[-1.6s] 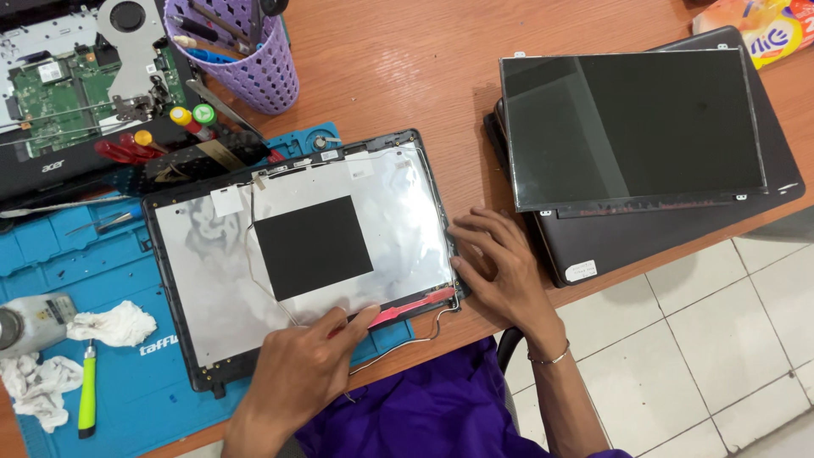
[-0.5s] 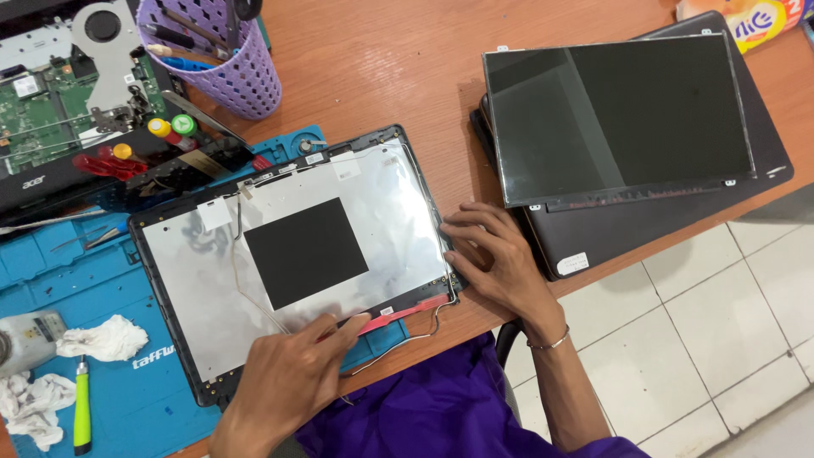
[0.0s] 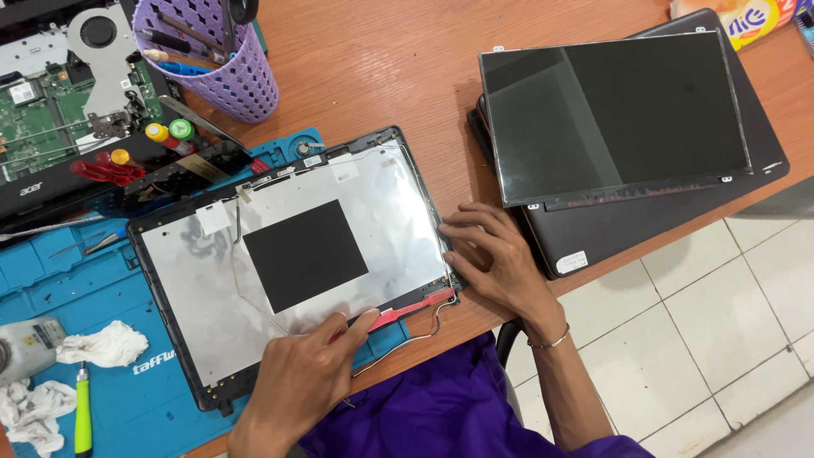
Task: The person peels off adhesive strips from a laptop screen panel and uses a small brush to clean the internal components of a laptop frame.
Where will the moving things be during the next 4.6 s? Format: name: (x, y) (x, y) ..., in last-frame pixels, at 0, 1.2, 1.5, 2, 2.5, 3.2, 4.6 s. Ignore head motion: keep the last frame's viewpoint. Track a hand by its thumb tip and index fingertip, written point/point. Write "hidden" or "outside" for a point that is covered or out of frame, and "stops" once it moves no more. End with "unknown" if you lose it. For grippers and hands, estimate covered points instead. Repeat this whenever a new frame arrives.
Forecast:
pink toothbrush: (396, 313) (397, 312) (402, 307) (392, 318) (382, 324) (389, 311) (378, 307)
left hand: (347, 347)/(371, 310) (353, 342)/(377, 306) (363, 337)/(378, 305) (342, 351)/(366, 316) (334, 357)/(359, 317) (335, 346)/(366, 304) (332, 339)/(354, 304)

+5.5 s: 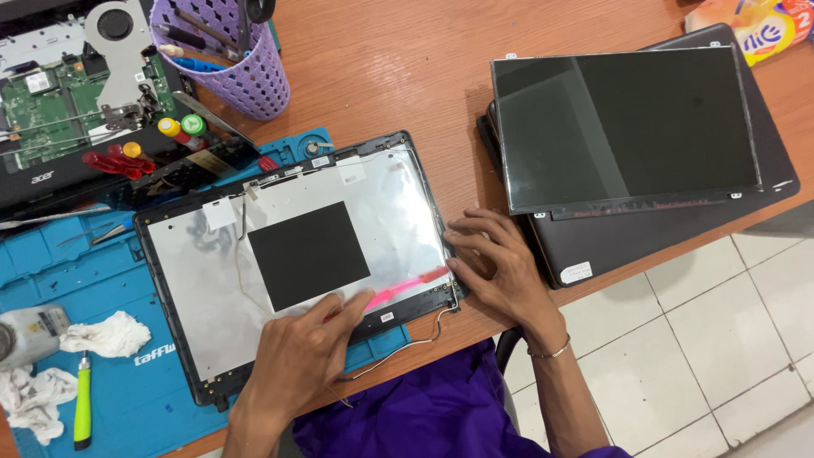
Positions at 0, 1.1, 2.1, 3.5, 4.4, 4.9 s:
pink toothbrush: (390, 293) (383, 327) (377, 330) (354, 336) (371, 307) (379, 288)
left hand: (349, 324)/(366, 292) (334, 359)/(360, 319) (329, 361)/(354, 320) (302, 372)/(331, 329) (322, 345)/(345, 306) (334, 320)/(354, 285)

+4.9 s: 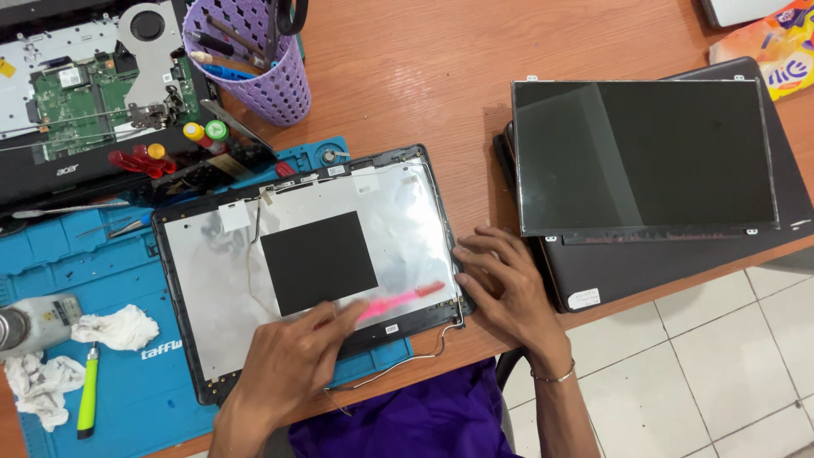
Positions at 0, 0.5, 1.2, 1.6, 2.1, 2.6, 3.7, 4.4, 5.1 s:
pink toothbrush: (385, 304) (402, 312) (399, 301) (391, 275) (384, 258) (385, 247) (346, 283) (350, 239) (369, 210)
left hand: (338, 333)/(361, 300) (356, 341)/(384, 305) (350, 329)/(378, 295) (342, 303)/(365, 272) (341, 285)/(363, 253) (343, 273)/(363, 243) (299, 307)/(323, 271) (311, 268)/(329, 234) (330, 240)/(349, 211)
right hand: (459, 280)/(457, 255) (476, 268)/(454, 251) (478, 266)/(456, 249) (468, 259)/(454, 244) (462, 246)/(452, 230) (460, 242)/(452, 233) (449, 236)/(439, 203) (447, 235)/(442, 200) (446, 235)/(443, 195)

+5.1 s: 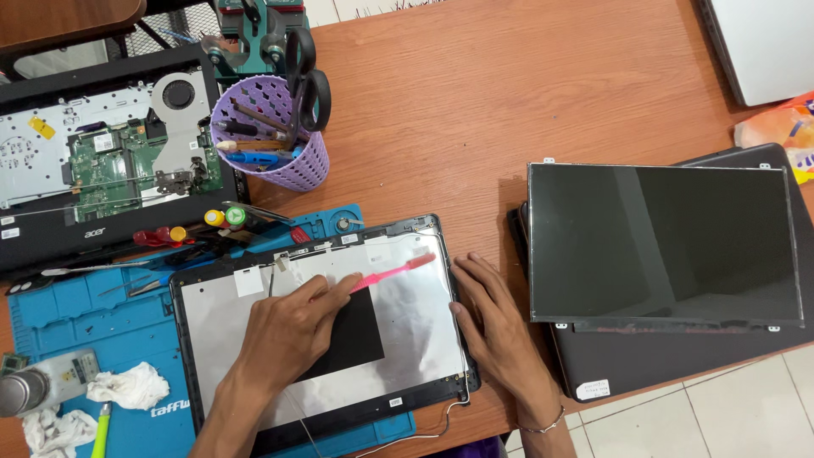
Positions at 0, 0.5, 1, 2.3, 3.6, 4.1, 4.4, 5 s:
pink toothbrush: (378, 276) (376, 256) (361, 259) (337, 268) (328, 288) (295, 299) (306, 302) (305, 302)
left hand: (337, 305)/(358, 278) (339, 284)/(357, 255) (323, 293)/(338, 261) (307, 300)/(317, 271) (297, 331)/(308, 293) (266, 352)/(267, 313) (288, 347)/(284, 312) (288, 354)/(279, 318)
right hand: (453, 307)/(452, 267) (452, 308)/(443, 272) (452, 308)/(440, 277) (454, 310)/(444, 280) (456, 311)/(446, 280) (456, 310)/(445, 278) (454, 315)/(445, 276) (375, 312)/(356, 269)

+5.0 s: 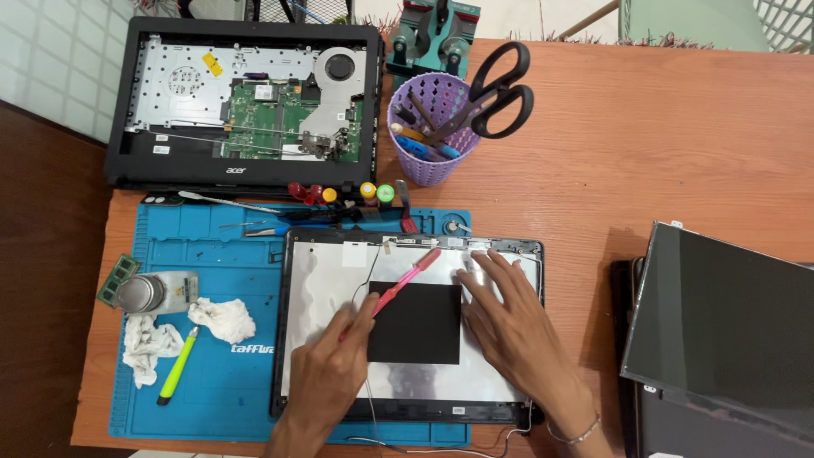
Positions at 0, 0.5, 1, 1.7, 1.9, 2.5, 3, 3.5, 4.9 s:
pink toothbrush: (397, 286) (361, 287) (343, 291) (325, 287) (345, 280) (337, 278) (350, 276) (345, 288) (326, 285)
left hand: (367, 330)/(373, 294) (332, 332)/(338, 293) (321, 331)/(323, 298) (305, 335)/(304, 301) (324, 331)/(325, 294) (315, 327)/(318, 292) (329, 318)/(330, 286) (316, 337)/(322, 299) (307, 339)/(304, 300)
right hand: (461, 316)/(457, 271) (450, 307)/(445, 263) (446, 308)/(434, 266) (417, 309)/(405, 268) stops

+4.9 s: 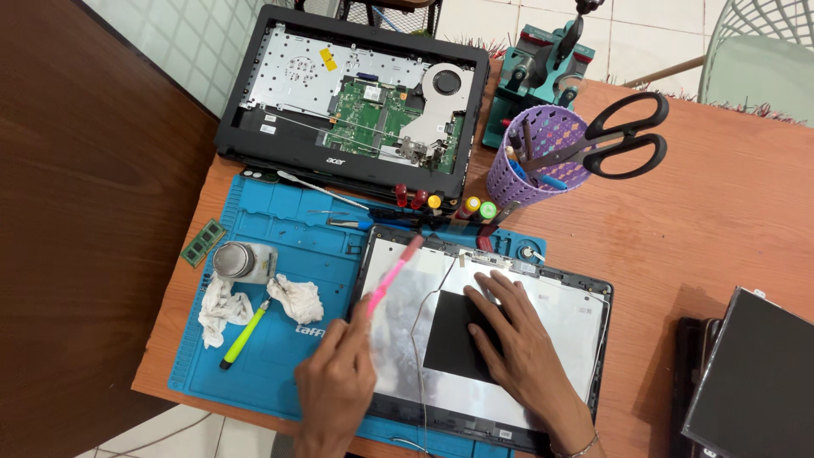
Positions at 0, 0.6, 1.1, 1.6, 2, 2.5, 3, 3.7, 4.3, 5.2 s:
pink toothbrush: (384, 286) (392, 279) (398, 283) (398, 282) (385, 281) (369, 274) (362, 272) (385, 276) (386, 270) (403, 272)
left hand: (357, 336)/(362, 297) (365, 327)/(372, 291) (369, 328)/(379, 292) (368, 326)/(377, 292) (356, 322)/(365, 291) (344, 315)/(349, 285) (335, 309)/(341, 284) (358, 315)/(365, 285) (358, 306)/(366, 277) (372, 311)/(384, 279)

